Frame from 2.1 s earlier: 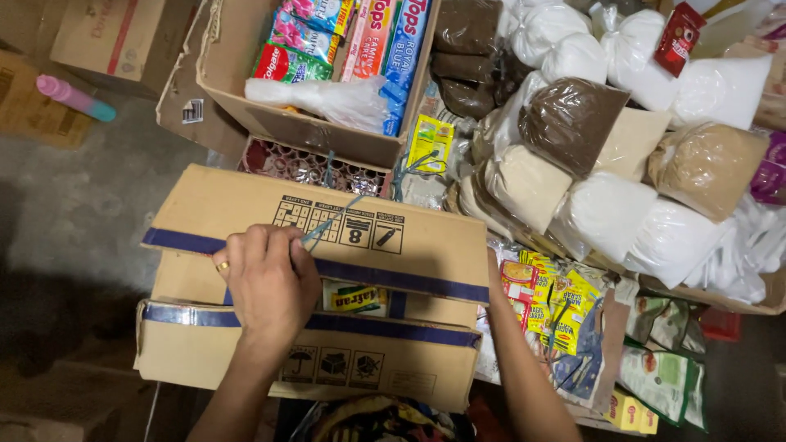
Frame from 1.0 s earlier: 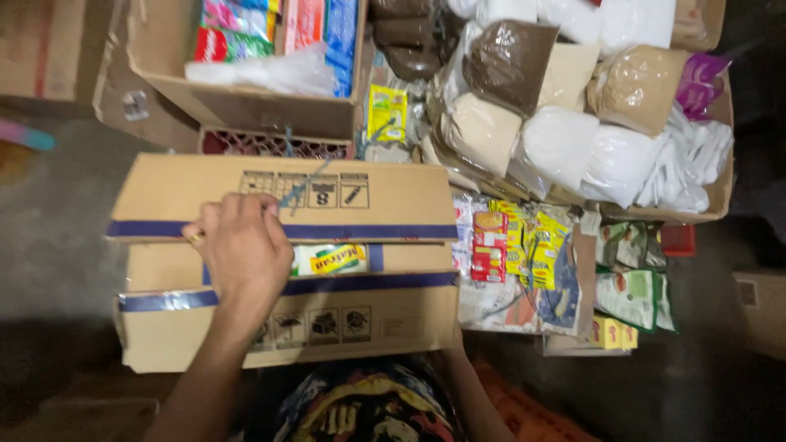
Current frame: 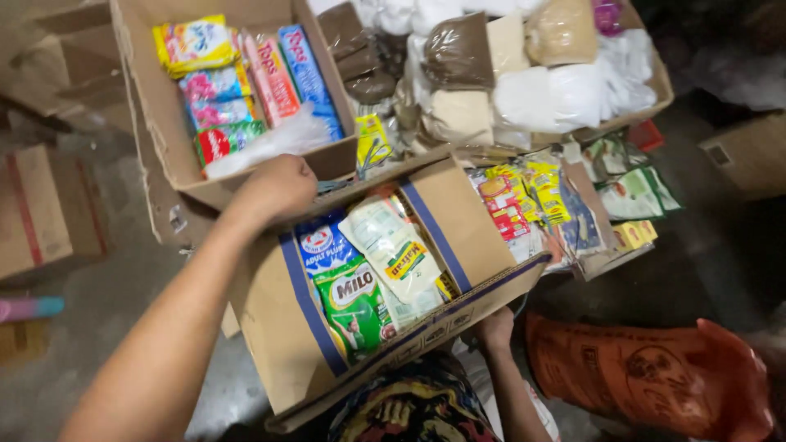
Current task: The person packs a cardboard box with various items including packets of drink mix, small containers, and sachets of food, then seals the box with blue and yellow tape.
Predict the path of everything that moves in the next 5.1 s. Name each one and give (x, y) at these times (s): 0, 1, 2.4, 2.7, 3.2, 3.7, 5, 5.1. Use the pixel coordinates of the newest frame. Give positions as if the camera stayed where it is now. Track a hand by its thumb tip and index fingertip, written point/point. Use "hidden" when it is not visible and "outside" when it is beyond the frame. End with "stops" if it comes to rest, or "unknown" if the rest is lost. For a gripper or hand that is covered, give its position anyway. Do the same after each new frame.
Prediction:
cardboard box with blue tape: (375, 289) (360, 303) (374, 300) (379, 299) (379, 296) (380, 288) (370, 290) (370, 290)
blue-grey plastic twine: (329, 185) (326, 212) (318, 223) (307, 205) (372, 217) (404, 320) (417, 274) (406, 264)
left hand: (308, 187)/(309, 193) (309, 226)/(303, 215) (307, 219)/(308, 222) (296, 215)/(301, 211) (378, 247)/(382, 213) (392, 266)/(389, 222) (377, 244)/(381, 217) (377, 243)/(382, 216)
right hand: (481, 303)/(485, 301) (492, 277)/(470, 284) (407, 381)/(404, 367) (434, 379)/(434, 374) (451, 370)/(459, 362) (409, 309)/(414, 302) (406, 238)/(398, 226) (400, 228)/(397, 215)

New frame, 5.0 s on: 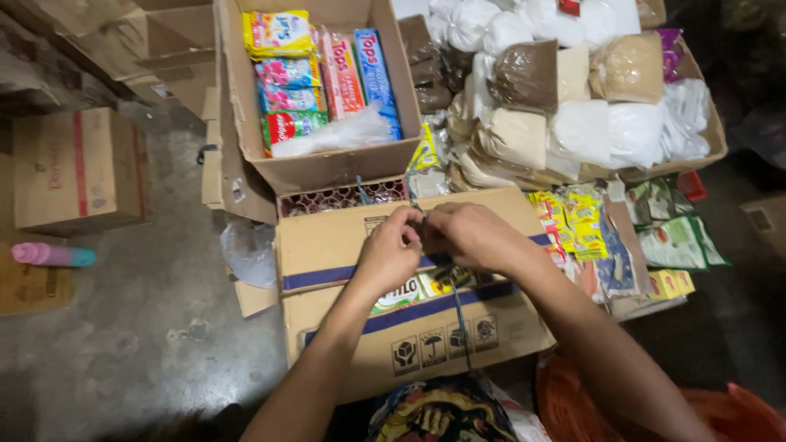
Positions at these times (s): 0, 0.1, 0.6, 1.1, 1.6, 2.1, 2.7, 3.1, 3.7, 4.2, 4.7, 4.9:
blue-grey plastic twine: (452, 280) (442, 269) (444, 265) (432, 262) (441, 266) (445, 267) (412, 221) (454, 233) (456, 238) (456, 241) (455, 248) (453, 255)
left hand: (415, 246)/(422, 221) (415, 245)/(423, 219) (431, 248)/(435, 234) (411, 247)/(424, 222) (433, 242)/(427, 228) (432, 244)/(435, 229) (400, 211)/(406, 210) (434, 250)/(424, 222) (437, 273)/(450, 223) (441, 272)/(438, 227) (435, 270)/(439, 222) (435, 270)/(442, 213)
right hand: (446, 243)/(439, 231) (441, 233)/(439, 220) (436, 205)/(435, 199) (420, 199)/(415, 196) (437, 213)/(437, 215) (448, 224)/(451, 209) (420, 243)/(414, 217) (598, 171)/(585, 169) unknown

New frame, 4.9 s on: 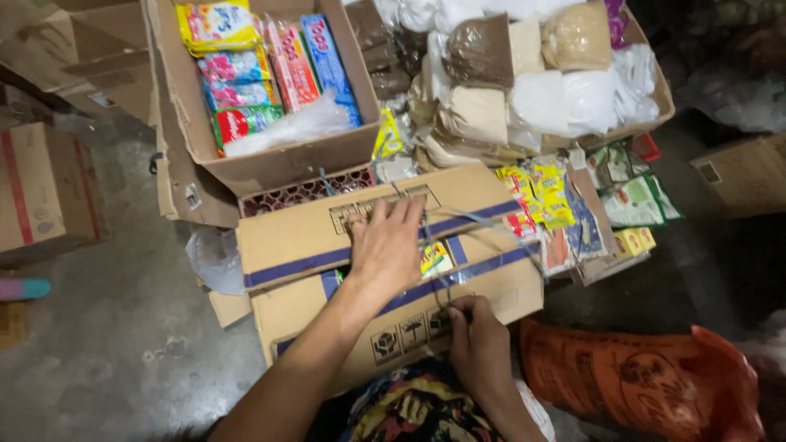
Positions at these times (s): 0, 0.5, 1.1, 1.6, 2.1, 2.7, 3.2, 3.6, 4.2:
blue-grey plastic twine: (432, 239) (428, 233) (418, 213) (410, 211) (395, 198) (403, 196) (406, 239) (419, 261) (416, 262)
left hand: (415, 256)/(417, 197) (417, 252)/(406, 197) (400, 253)/(382, 190) (400, 254)/(379, 189) (429, 282)/(384, 222) (413, 286)/(393, 247) (418, 281)/(393, 230) (415, 276)/(397, 234) (414, 283)/(409, 237)
right hand: (454, 309)/(459, 307) (449, 270)/(451, 274) (425, 237)/(432, 235) (425, 225)/(432, 217) (401, 196)/(408, 190) (407, 204)/(417, 206) (421, 281)/(431, 283) (451, 345)/(453, 344) (430, 306)/(444, 284)

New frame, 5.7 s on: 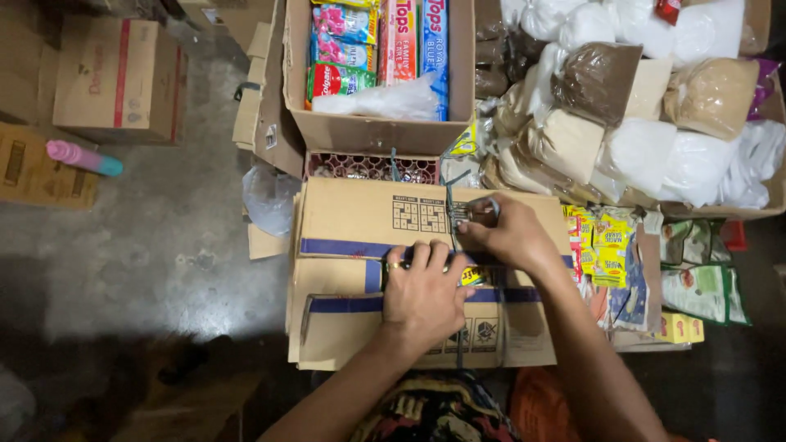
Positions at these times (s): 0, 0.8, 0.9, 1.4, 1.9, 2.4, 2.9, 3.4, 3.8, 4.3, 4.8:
blue-grey plastic twine: (453, 233) (457, 231) (458, 235) (461, 234) (460, 253) (460, 265) (457, 239) (458, 218) (454, 203) (447, 295) (468, 238)
left hand: (469, 292)/(454, 262) (472, 280)/(434, 227) (471, 279)/(435, 228) (446, 278)/(435, 230) (460, 274)/(439, 227) (462, 273)/(449, 232) (472, 253)/(455, 237) (467, 259)/(445, 242) (452, 227)/(434, 220) (446, 243)/(437, 242) (442, 252)/(436, 243)
right hand: (464, 229)/(480, 219) (463, 178)/(468, 196) (464, 181)/(467, 201) (467, 258)/(482, 264) (482, 313)/(471, 293) (476, 332)/(478, 319) (475, 330)/(474, 315) (473, 333)/(475, 324) (473, 339)/(469, 325) (495, 326)/(484, 315) (503, 209)/(489, 212)

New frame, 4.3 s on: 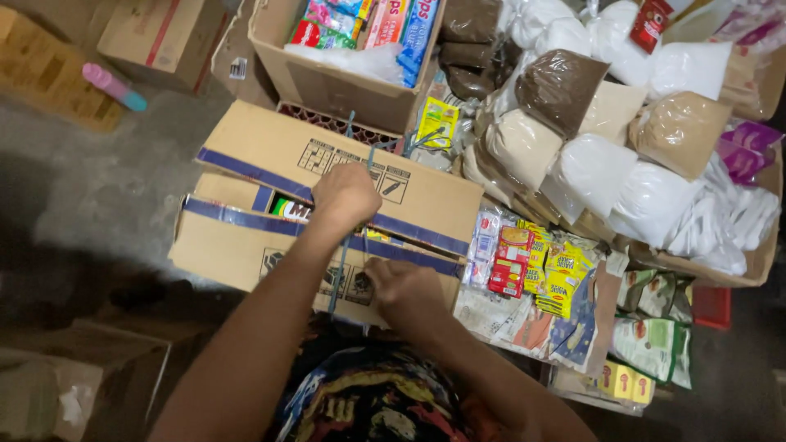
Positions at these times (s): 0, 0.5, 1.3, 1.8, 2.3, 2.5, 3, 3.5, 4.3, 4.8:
blue-grey plastic twine: (346, 243) (386, 198) (397, 224) (410, 224) (399, 221) (402, 228) (398, 234) (378, 199) (382, 210) (390, 221)
left hand: (365, 199)/(359, 198) (361, 207)/(358, 198) (368, 215)/(358, 192) (364, 217)/(356, 192) (366, 198)/(368, 193) (365, 204)/(368, 198) (368, 204)/(367, 195) (367, 208)/(368, 198) (374, 203)/(370, 205) (373, 201)/(381, 190)
right hand: (379, 280)/(370, 266) (421, 175)/(408, 175) (374, 177)/(374, 166) (381, 196)/(369, 183) (387, 182)/(373, 173) (382, 184)/(360, 162) (376, 199)/(380, 188) (387, 203)/(390, 196) (383, 258)/(384, 250) (414, 275)/(423, 242)

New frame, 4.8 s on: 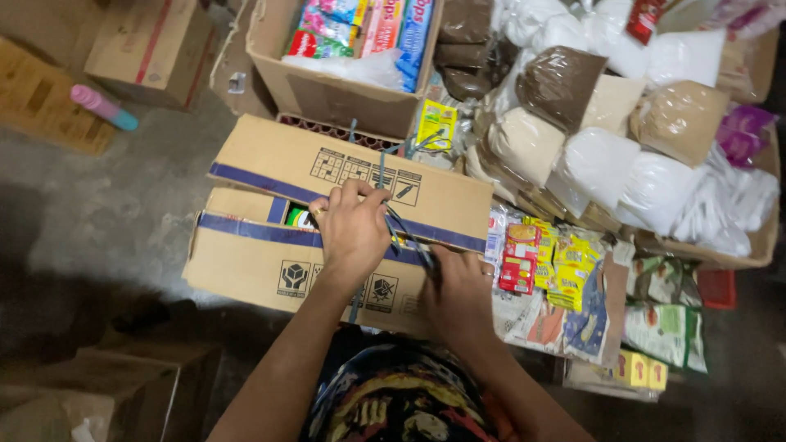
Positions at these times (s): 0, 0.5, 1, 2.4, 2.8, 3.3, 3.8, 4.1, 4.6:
blue-grey plastic twine: (399, 227) (397, 205) (384, 201) (384, 216) (386, 198) (387, 206) (379, 209) stops
left hand: (381, 209)/(387, 196) (390, 201)/(383, 201) (345, 164)/(341, 129) (307, 209)/(296, 172) (307, 209)/(297, 171) (309, 204)/(299, 169) (318, 203)/(300, 160) (315, 200)/(298, 162) (305, 193)/(293, 164)
right hand: (428, 279)/(435, 245) (570, 280)/(578, 276) (469, 166)/(481, 148) (433, 215)/(452, 203) (382, 199)/(401, 203) (385, 204)/(399, 210) (395, 230)/(426, 197) (402, 234)/(428, 206) (400, 240)/(419, 208)

